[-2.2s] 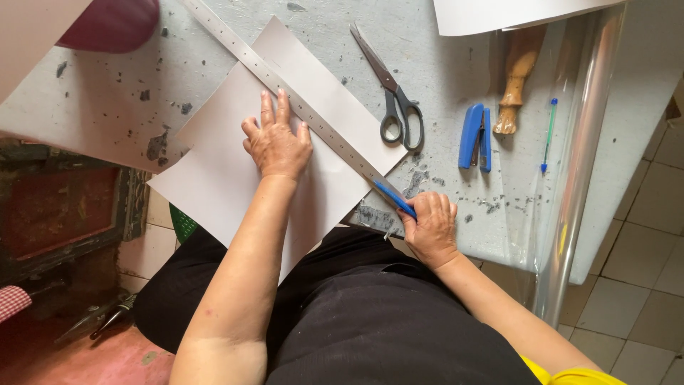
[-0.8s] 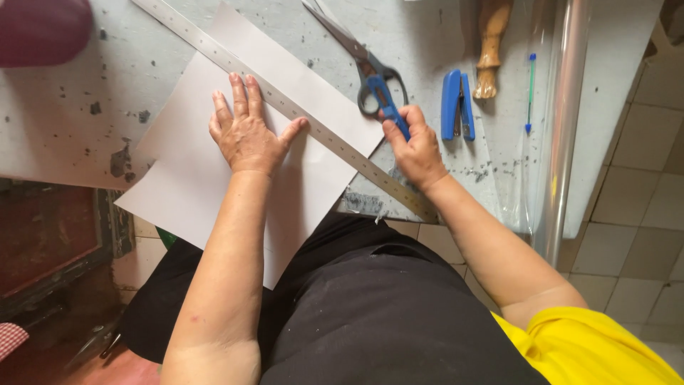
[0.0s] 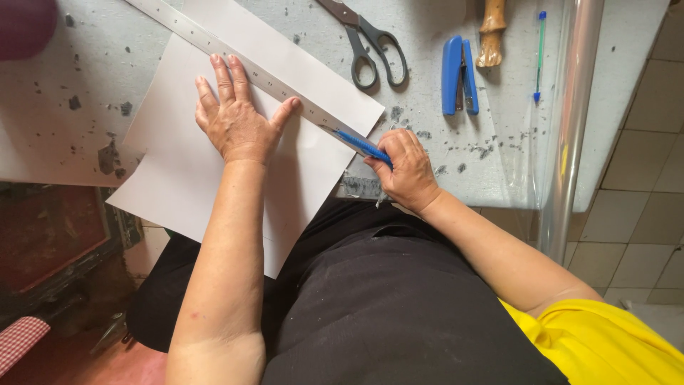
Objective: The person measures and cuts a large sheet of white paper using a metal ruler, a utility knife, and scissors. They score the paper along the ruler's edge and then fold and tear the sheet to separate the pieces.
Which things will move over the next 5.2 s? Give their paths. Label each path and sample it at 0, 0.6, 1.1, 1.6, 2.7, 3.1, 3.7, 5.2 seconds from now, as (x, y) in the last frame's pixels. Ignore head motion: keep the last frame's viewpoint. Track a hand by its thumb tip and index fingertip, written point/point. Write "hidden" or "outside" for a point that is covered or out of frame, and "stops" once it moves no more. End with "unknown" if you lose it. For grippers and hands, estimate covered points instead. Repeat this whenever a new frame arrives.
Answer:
metal ruler: (269, 86) (256, 79) (242, 71) (266, 85) (227, 89) (298, 77) (262, 87) (299, 97)
blue utility knife: (366, 148) (243, 45) (213, 32) (336, 111) (376, 143) (402, 151) (386, 164) (391, 191)
left hand: (298, 98)/(231, 59) (284, 102)/(230, 60) (283, 103)/(230, 61) (285, 99)/(228, 60) (138, 137)/(139, 149) (209, 222)/(197, 221) (289, 111)/(249, 76) (310, 106)/(258, 54)
right hand: (366, 156)/(382, 155) (257, 66)/(245, 35) (237, 53)/(217, 27) (364, 118)/(346, 121) (379, 155)/(389, 160) (387, 154)/(391, 165) (385, 175)/(403, 174) (388, 179)/(405, 189)

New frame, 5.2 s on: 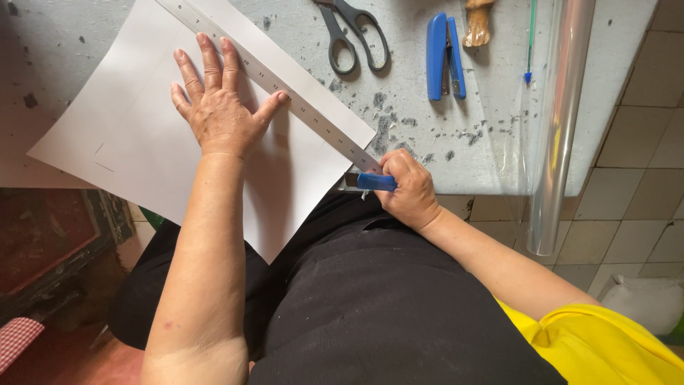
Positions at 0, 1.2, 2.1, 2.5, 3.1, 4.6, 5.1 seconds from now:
white paper sheet: (208, 118) (206, 117) (205, 126) (201, 123) (202, 129) (203, 128) (95, 80)
metal ruler: (273, 84) (265, 86) (261, 101) (251, 95) (245, 86) (408, 109) (408, 109)
blue utility knife: (376, 182) (371, 181) (195, 1) outside (361, 147) (433, 186) (433, 186)
left hand: (286, 94)/(225, 38) (287, 93)/(219, 39) (279, 96)/(218, 42) (282, 95)/(218, 41) (278, 96)/(217, 40) (291, 207)/(292, 173) (321, 231)/(160, 161)
right hand: (372, 170)/(390, 179) (374, 171)/(388, 181) (217, 25)/outside (203, 13)/outside (374, 154)/(379, 159) (321, 213)/(322, 169) (345, 71)/(318, 67)

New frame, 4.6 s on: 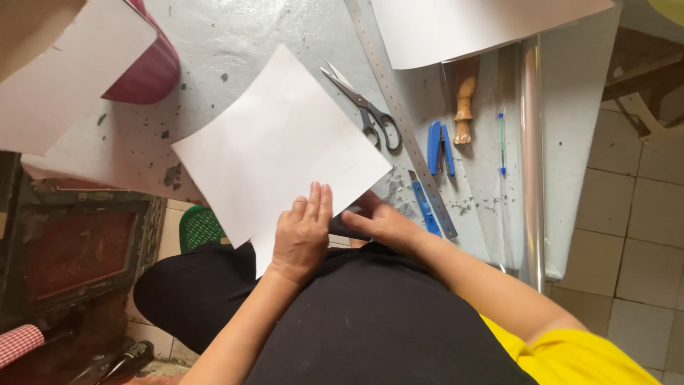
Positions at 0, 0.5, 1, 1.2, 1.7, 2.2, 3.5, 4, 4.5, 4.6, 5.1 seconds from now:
white paper sheet: (281, 148) (258, 95) (350, 155) (342, 160) (298, 176) (390, 112) (194, 134) (304, 164) (279, 171) (270, 174) (278, 176)
left hand: (319, 217)/(327, 189) (343, 198)/(275, 131) (371, 198)/(312, 116) (352, 214)/(311, 123) (289, 205)/(294, 183) (263, 214)/(265, 219) (159, 235)/(153, 216) (271, 191)/(265, 197) (276, 193)/(268, 199) (272, 197)/(265, 204) (267, 170)/(248, 145)
right hand: (342, 212)/(346, 194) (372, 120)/(357, 119) (372, 99)/(339, 98) (360, 106)/(331, 111) (285, 163)/(252, 146) (274, 196)/(280, 198) (428, 21)/(428, 6) (353, 144)/(356, 128) (285, 191)/(297, 149) (282, 188)/(288, 153) (304, 192)/(283, 159)

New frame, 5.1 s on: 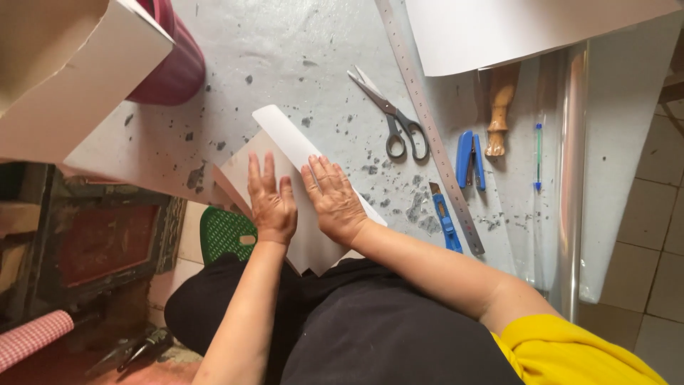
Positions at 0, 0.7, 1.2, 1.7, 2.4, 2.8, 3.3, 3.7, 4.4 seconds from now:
white paper sheet: (297, 187) (300, 185) (297, 187) (301, 192) (296, 189) (250, 192) (295, 146) (330, 173) (312, 154)
left hand: (287, 180)/(269, 156) (316, 147)/(304, 120) (322, 146)/(313, 119) (321, 129)/(301, 105) (243, 194)/(205, 178) (206, 232)/(196, 222) (399, 284)/(398, 237) (289, 224)/(286, 203) (256, 216)/(263, 204)
right hand: (323, 203)/(303, 170) (318, 201)/(317, 161) (315, 189)/(321, 154) (337, 201)/(343, 175) (365, 219)/(373, 202) (317, 179)/(317, 160) (388, 131)/(381, 140) (432, 138)/(409, 122) (360, 209)/(345, 196)

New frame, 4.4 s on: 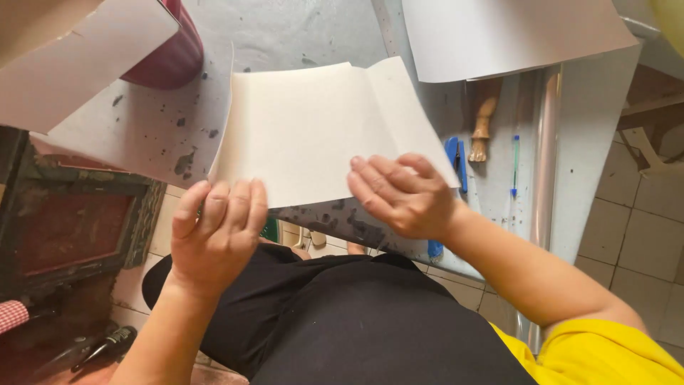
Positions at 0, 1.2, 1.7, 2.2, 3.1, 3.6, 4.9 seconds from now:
white paper sheet: (321, 134) (293, 135) (289, 130) (290, 130) (288, 127) (288, 127) (289, 132)
left hand: (260, 191)/(267, 180) (266, 219)/(265, 206) (273, 215)/(266, 205) (278, 211)/(273, 209) (276, 191)/(266, 195) (286, 187)/(289, 163) (299, 197)/(304, 169)
right hand: (363, 189)/(349, 177) (325, 203)/(316, 194) (328, 198)/(320, 192) (331, 194)/(330, 190) (344, 171)/(347, 173) (311, 178)/(295, 156) (376, 148)/(370, 120)

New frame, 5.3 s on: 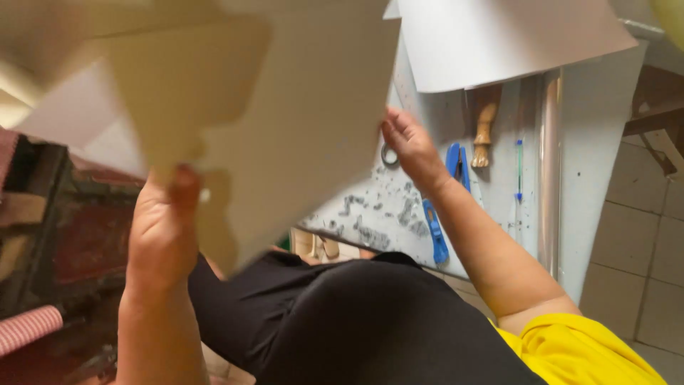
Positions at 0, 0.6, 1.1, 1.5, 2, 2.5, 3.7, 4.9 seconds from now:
white paper sheet: (251, 118) (291, 182) (304, 189) (269, 95) (298, 153) (293, 152) (286, 150) (293, 151)
left hand: (184, 168)/(202, 137) (209, 192)/(240, 213) (234, 185)/(256, 206) (267, 190)/(213, 178) (299, 218)/(301, 215) (298, 218)/(303, 211) (317, 199)/(305, 205) (314, 191)/(304, 166)
right hand: (383, 123)/(370, 106) (372, 133)/(363, 138) (360, 134)/(350, 144) (336, 127)/(330, 130) (342, 209)/(337, 201) (345, 199)/(343, 192) (361, 171)/(360, 168) (370, 167)/(386, 145)

